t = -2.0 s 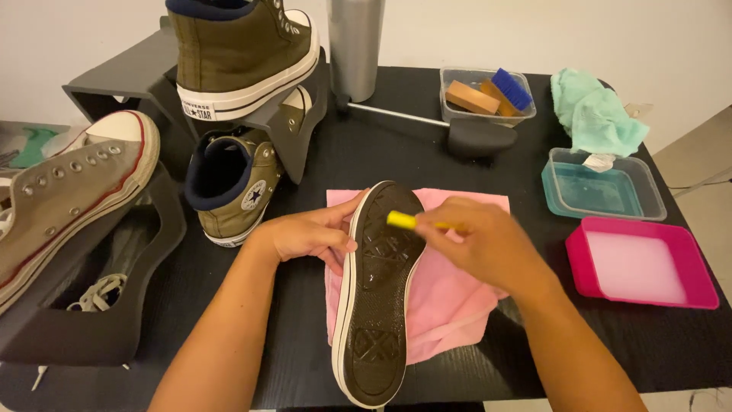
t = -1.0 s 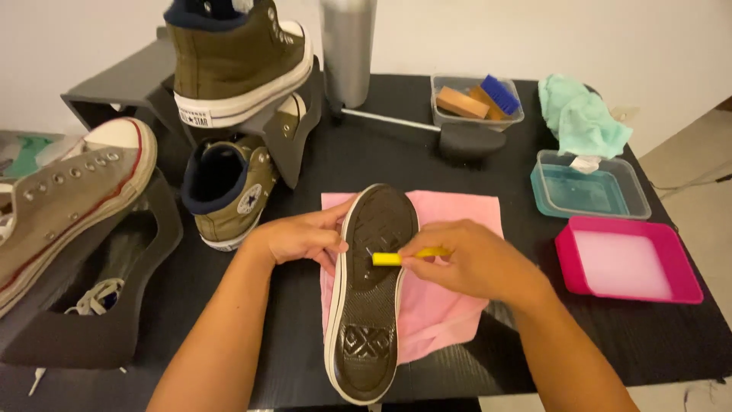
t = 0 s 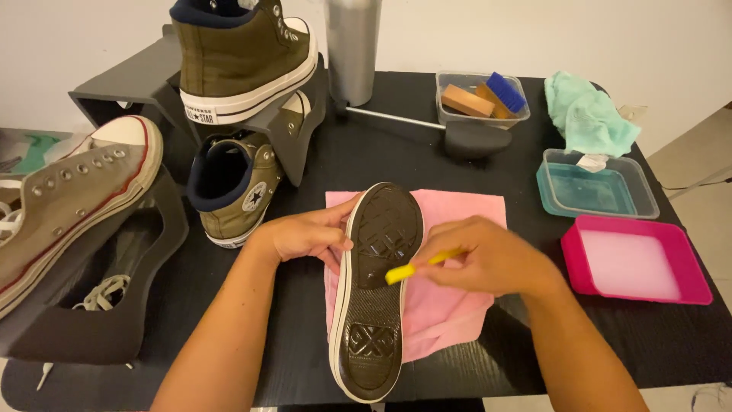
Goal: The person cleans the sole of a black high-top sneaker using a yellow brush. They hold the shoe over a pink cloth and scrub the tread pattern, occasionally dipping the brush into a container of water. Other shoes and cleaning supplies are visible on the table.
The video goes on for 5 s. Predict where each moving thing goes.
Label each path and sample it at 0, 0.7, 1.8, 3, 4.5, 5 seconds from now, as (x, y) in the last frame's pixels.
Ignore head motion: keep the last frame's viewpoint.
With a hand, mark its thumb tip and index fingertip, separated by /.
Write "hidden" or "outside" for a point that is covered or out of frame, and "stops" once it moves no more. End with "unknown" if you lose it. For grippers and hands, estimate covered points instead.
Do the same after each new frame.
yellow brush: (433, 260) (432, 251) (404, 314) (388, 308) (403, 224) (404, 217)
right hand: (423, 274)/(413, 271) (425, 262)/(411, 260) (406, 317)/(391, 315) (384, 312)/(380, 313) (391, 232)/(382, 231) (397, 223)/(390, 224)

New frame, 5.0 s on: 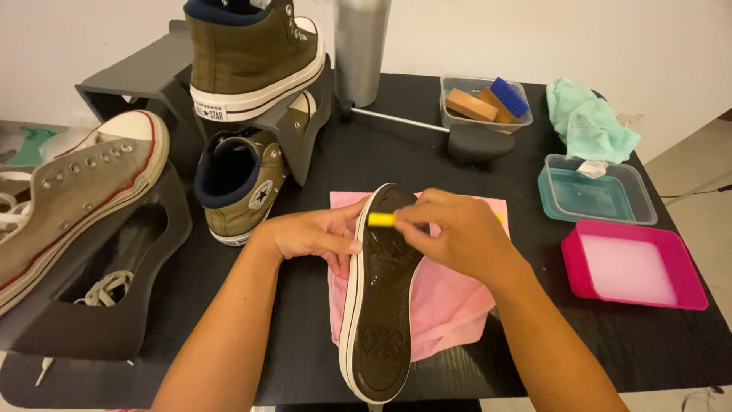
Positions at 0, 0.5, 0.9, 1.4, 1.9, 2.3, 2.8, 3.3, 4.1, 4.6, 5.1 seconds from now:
yellow brush: (409, 220) (408, 224) (422, 203) (425, 195) (433, 186) (425, 198) (415, 230) (411, 249) (405, 252) (403, 292) (406, 288)
right hand: (403, 225)/(396, 226) (399, 229)/(392, 228) (413, 202)/(404, 199) (413, 193)/(406, 190) (426, 187)/(419, 181) (415, 198)/(408, 193) (400, 234)/(386, 230) (398, 255)/(386, 253) (396, 257)/(383, 254) (391, 301)/(384, 302) (396, 298)/(382, 297)

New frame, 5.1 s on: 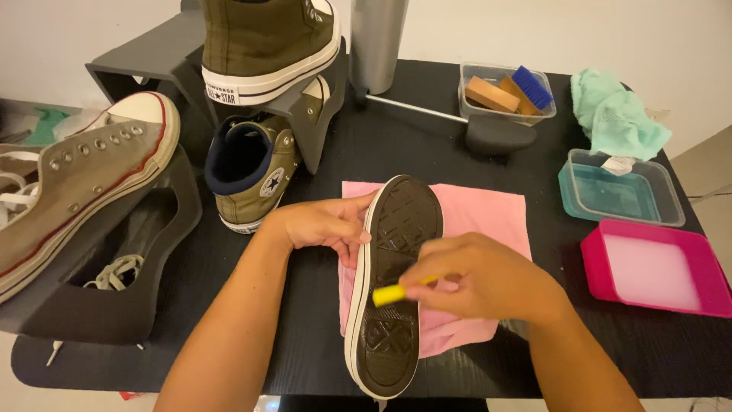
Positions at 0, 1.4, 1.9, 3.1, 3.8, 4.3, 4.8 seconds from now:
yellow brush: (421, 284) (434, 292) (438, 284) (429, 290) (418, 299) (445, 299) (419, 295)
left hand: (369, 243)/(395, 193) (371, 242)/(397, 192) (370, 241)/(396, 190) (369, 242)/(395, 193) (371, 242)/(397, 194) (369, 243)/(394, 200) (371, 241)/(395, 208)
right hand: (409, 293)/(395, 292) (422, 307)/(407, 302) (430, 295)/(418, 289) (413, 303)/(401, 302) (405, 307)/(391, 308) (431, 318)/(414, 317) (404, 303)/(394, 303)

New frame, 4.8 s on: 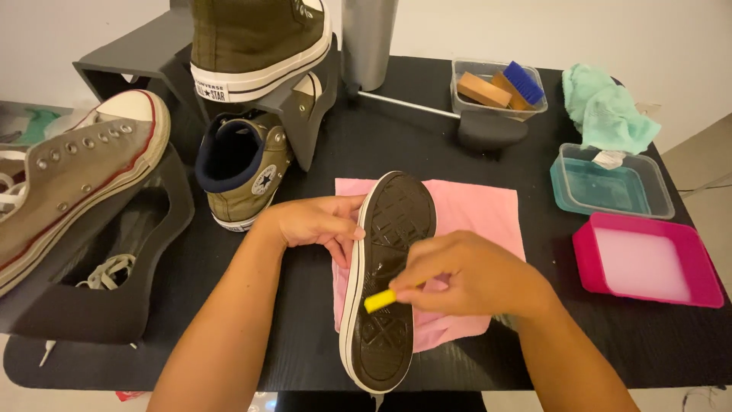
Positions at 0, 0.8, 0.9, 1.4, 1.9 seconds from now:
black high-top sneaker with dark sole: (383, 280) (384, 282) (383, 281) (383, 282) (373, 222)
yellow brush: (412, 288) (438, 226) (446, 217) (460, 202) (564, 137)
left hand: (364, 237)/(389, 203) (364, 238)/(391, 213) (364, 237)/(387, 224) (362, 232)/(391, 214) (333, 206)/(355, 156)
right hand: (396, 296)/(387, 297) (425, 234)/(411, 228) (433, 224)/(418, 215) (447, 207)/(436, 196) (572, 162)/(565, 130)

